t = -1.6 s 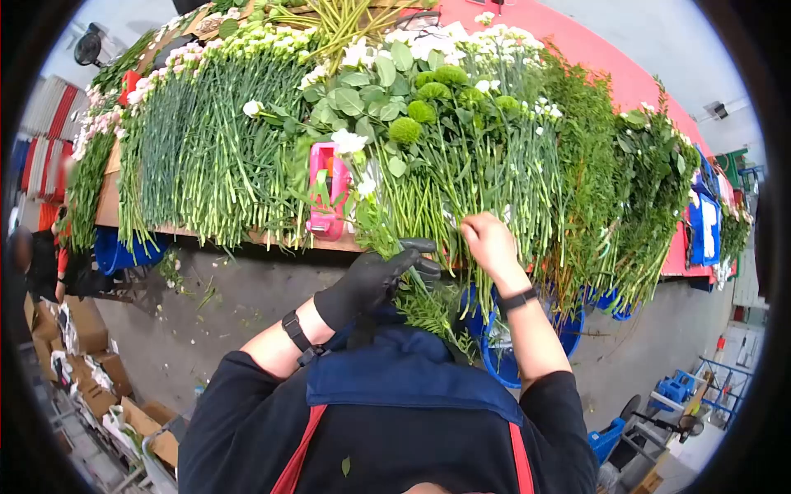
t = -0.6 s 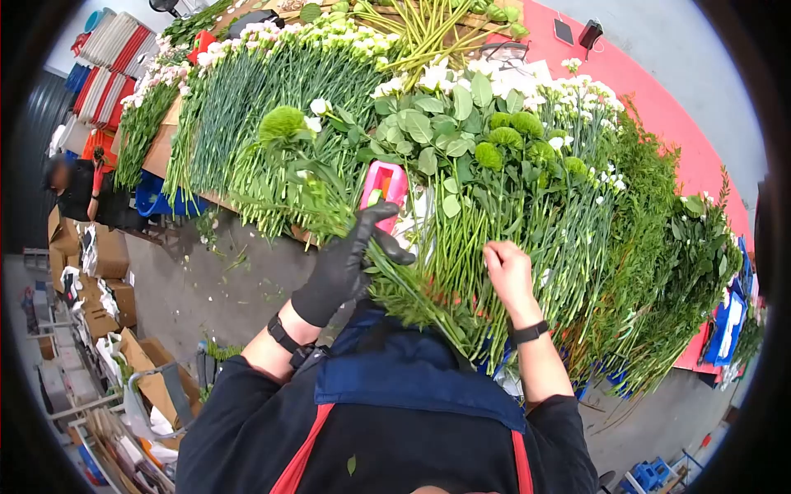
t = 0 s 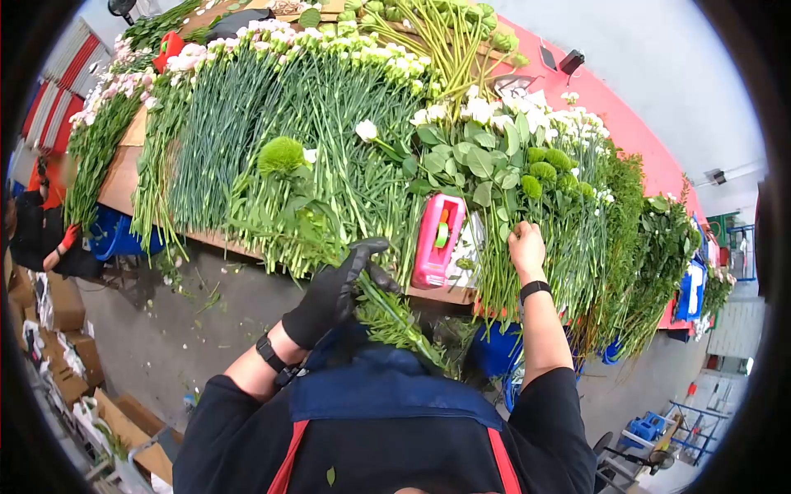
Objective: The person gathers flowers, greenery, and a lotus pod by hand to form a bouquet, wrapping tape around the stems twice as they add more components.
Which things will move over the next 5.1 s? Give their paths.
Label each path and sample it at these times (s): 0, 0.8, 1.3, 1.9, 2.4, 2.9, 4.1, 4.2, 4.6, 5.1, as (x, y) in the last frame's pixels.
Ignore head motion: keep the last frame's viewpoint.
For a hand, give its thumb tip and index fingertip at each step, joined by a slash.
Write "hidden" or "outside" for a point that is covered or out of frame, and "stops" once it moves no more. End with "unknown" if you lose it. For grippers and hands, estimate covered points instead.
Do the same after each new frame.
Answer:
mixed flower bouquet: (331, 247) (284, 230) (326, 195) (388, 164) (317, 132) (274, 154) (159, 251) (148, 259) (146, 256) (177, 246)
green ball dianthus stem: (282, 157) (238, 150) (273, 105) (328, 82) (247, 83) (208, 119) (102, 222) (95, 238) (99, 235) (123, 214)
white rose stem with leaves: (480, 161) (449, 156) (527, 129) (364, 59) (313, 55) (262, 98) hidden hidden hidden hidden
green lotus pod stem: hidden hidden hidden hidden (524, 31) (506, 21) (91, 183) (79, 200) (83, 206) (106, 178)
white carnation stem: hidden hidden hidden hidden hidden hidden hidden hidden (321, 128) (171, 174)
left hand: (365, 266)/(385, 247) (305, 232)/(337, 233) (351, 195)/(383, 198) (407, 210)/(416, 195) (352, 141)/(376, 142) (305, 152)/(325, 149) (174, 252)/(203, 240) (162, 255)/(187, 245) (157, 254)/(179, 245) (192, 260)/(210, 259)
right hand: (516, 232)/(521, 231) (477, 223)/(489, 219) (519, 255)/(519, 248) (449, 234)/(446, 224) (484, 103)/(479, 108) (496, 64)/(497, 69) (319, 178)/(326, 177) (340, 158)/(348, 157) (318, 204)/(322, 201) (244, 310)/(241, 303)

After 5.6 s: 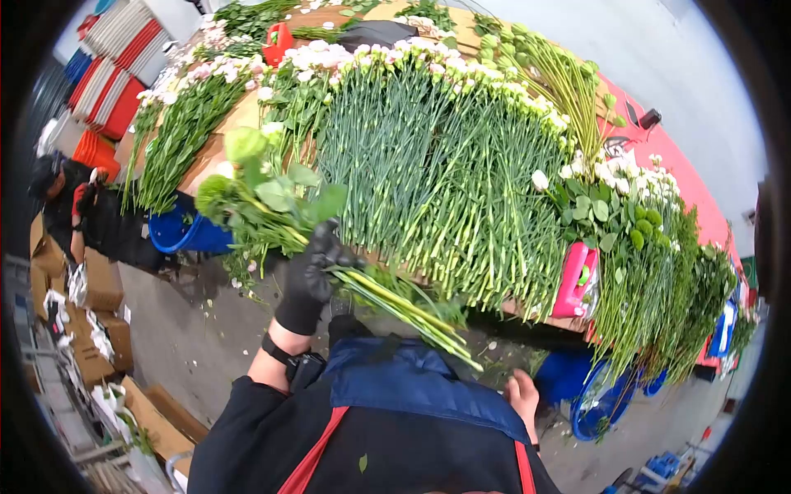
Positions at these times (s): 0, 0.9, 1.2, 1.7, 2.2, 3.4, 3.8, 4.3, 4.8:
mixed flower bouquet: (294, 235) (255, 182) (252, 186) (257, 180) (238, 181) (164, 225) (174, 225) stops
green ball dianthus stem: (216, 195) (222, 128) (219, 137) (226, 134) (210, 140) (134, 213) (142, 208) (145, 211) (146, 202)
green lotus pod stem: (245, 146) (232, 94) (226, 101) (225, 94) (202, 104) (120, 179) (127, 177) stops
white carnation stem: (277, 161) (275, 119) (268, 127) (280, 114) (252, 120) hidden hidden hidden hidden
pink carnation stem: hidden hidden (423, 140) (469, 75) (269, 117) (160, 190) (169, 186) hidden hidden
pale pink lisianthus stem: hidden hidden hidden hidden hidden (292, 77) (287, 124) hidden hidden
pale pink lisianthus stem: hidden hidden hidden hidden hidden hidden hidden (262, 145) (247, 121)
left hand: (313, 230)/(338, 225) (269, 190)/(295, 198) (270, 192)/(292, 200) (270, 195)/(291, 208) (248, 193)/(277, 195) (175, 221)/(183, 231) (183, 221)/(192, 231) (185, 225)/(195, 235) (185, 220)/(199, 221)
right hand: (506, 383)/(508, 376) (415, 155)/(424, 159) (416, 154)/(425, 160) (439, 150)/(441, 146) (302, 190)/(299, 183) (294, 149)/(298, 149) (282, 174)/(289, 169) (278, 185)/(286, 177) (260, 194)/(263, 189)

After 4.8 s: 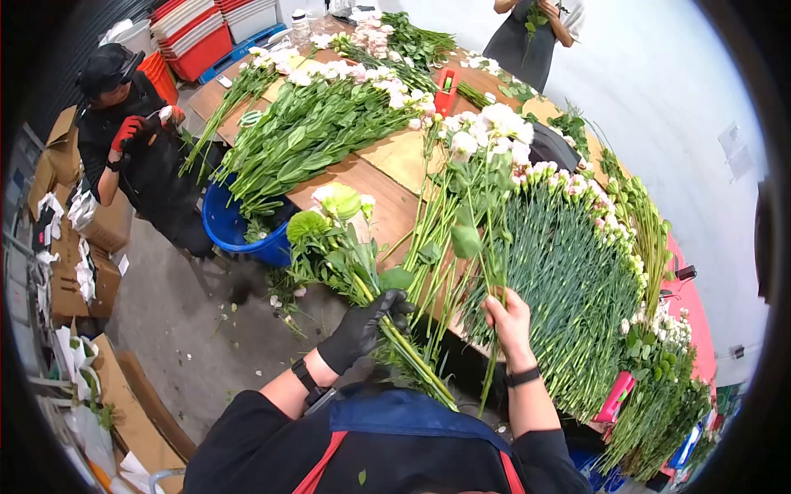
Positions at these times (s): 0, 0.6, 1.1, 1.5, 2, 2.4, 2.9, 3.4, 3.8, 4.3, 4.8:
mixed flower bouquet: (358, 282) (484, 330) (598, 440) (588, 479) (607, 459) (629, 435) (635, 450) (616, 447) (621, 469) (642, 469) (670, 452)
green ball dianthus stem: (308, 228) (442, 242) (598, 369) (567, 449) (579, 446) (587, 444) (596, 442) (565, 440) (569, 459) (619, 442) (660, 421)
pale pink lisianthus stem: (492, 210) (487, 279) (607, 396) (590, 442) hidden hidden hidden hidden hidden hidden hidden
left hand: (387, 292)/(403, 299) (492, 363)/(502, 349) (577, 466)/(586, 454) (567, 490)/(573, 485) (594, 464)/(587, 456) (612, 443)/(605, 436) (616, 463)/(610, 454) (609, 444)/(607, 437) (620, 463)/(611, 454) (639, 471)/(629, 462) (644, 462)/(652, 451)
right hand: (487, 299)/(486, 291) (490, 422)/(497, 403) (555, 467)/(567, 458) outside (625, 432)/(624, 429) (624, 444)/(620, 446) (619, 433)/(623, 426) (603, 448)/(599, 451) (640, 458)/(627, 460) (616, 454)/(616, 452) (648, 486)/(658, 481)

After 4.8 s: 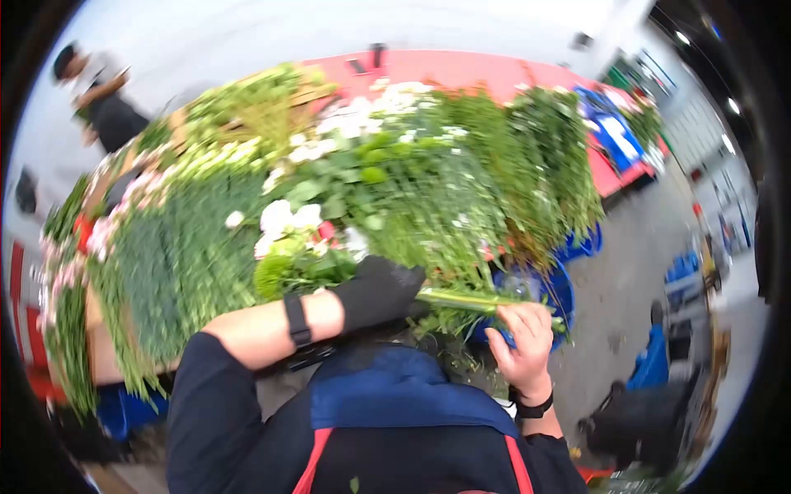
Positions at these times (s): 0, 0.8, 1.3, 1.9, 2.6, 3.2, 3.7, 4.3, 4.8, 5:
mixed flower bouquet: (377, 284) (604, 104) (562, 116) (567, 138) stops
bunch of leafy greenery: hidden hidden hidden hidden (529, 170) (475, 209) (487, 211) (468, 244) (458, 253) (462, 248)
green ball dianthus stem: (278, 277) (586, 61) hidden hidden hidden hidden hidden hidden hidden hidden
left hand: (418, 309)/(411, 283) (499, 219)/(506, 190) (463, 244)/(455, 216) (478, 237)/(479, 210) (503, 229)/(497, 216) (481, 216)/(478, 216) (502, 230)/(501, 219) (463, 247)/(474, 246) (468, 247)/(467, 239) (469, 241)/(467, 235)
right hand: (489, 334)/(504, 307) (609, 155)/(616, 159) (572, 157)/(582, 152) (507, 188)/(515, 194) (556, 222)/(557, 221) (538, 185)/(539, 184) (566, 251)/(563, 252) (514, 292)/(512, 290) (561, 181)/(565, 176) (550, 204)/(552, 204)

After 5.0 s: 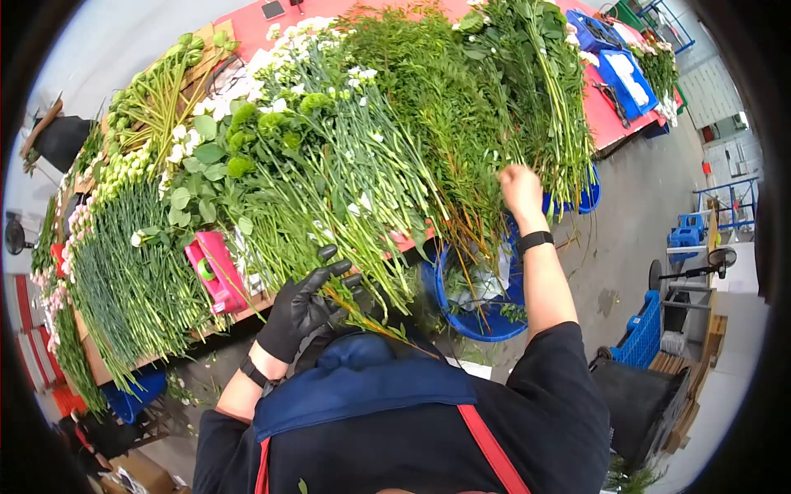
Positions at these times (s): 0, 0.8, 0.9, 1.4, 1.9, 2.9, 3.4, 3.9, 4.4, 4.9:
bunch of leafy greenery: (315, 278) (373, 260) (374, 259) (348, 265) (381, 258) (338, 264) (271, 257) (206, 266) (213, 300) (210, 301)
left hand: (320, 271)/(332, 252) (373, 255)/(393, 248) (377, 256)/(396, 250) (356, 262)/(369, 248) (384, 255)/(400, 247) (344, 283)/(361, 262) (263, 245)/(280, 233) (195, 256)/(208, 241) (186, 305)/(202, 288) (201, 320)/(201, 296)
right hand: (504, 178)/(510, 176) (526, 242)/(529, 236) (501, 214)/(501, 208) (488, 157)/(489, 155) (527, 227)/(528, 221) (439, 312)/(432, 311) (362, 323)/(361, 329) (321, 326)/(321, 318) (301, 364)/(297, 357) (303, 358)/(299, 352)

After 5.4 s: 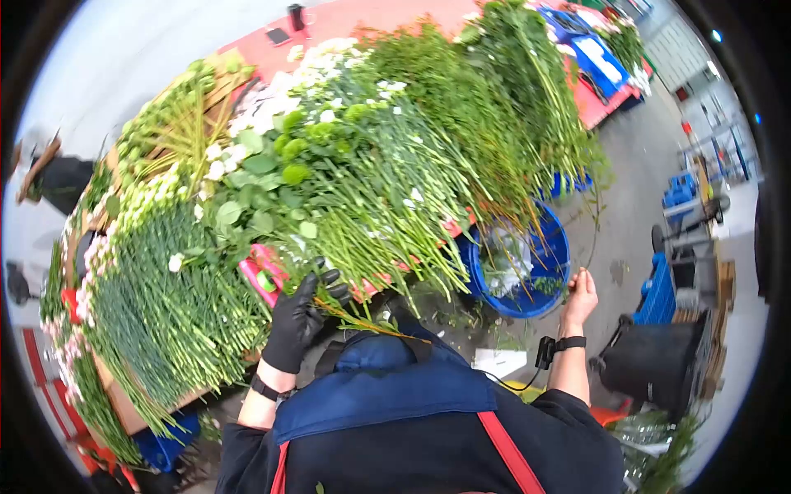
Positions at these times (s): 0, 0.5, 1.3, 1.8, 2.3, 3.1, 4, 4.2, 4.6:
bunch of leafy greenery: (315, 296) (357, 269) (370, 264) (415, 282) (397, 302) (377, 287) (372, 300) (370, 297) (384, 296)
left hand: (308, 279)/(321, 267) (349, 241)/(356, 235) (371, 244)/(382, 241) (417, 274)/(429, 277) (400, 324)/(413, 311) (366, 325)/(376, 305) (389, 320)/(389, 291) (387, 321)/(387, 292) (393, 323)/(394, 300)
right hand: (578, 275)/(577, 271) (554, 305)/(553, 306) (542, 320)/(542, 321) (562, 428)/(562, 425) (514, 416)/(515, 412) (509, 380)/(509, 377) (330, 250)/(313, 234) (335, 244)/(326, 236) (368, 201)/(358, 200)

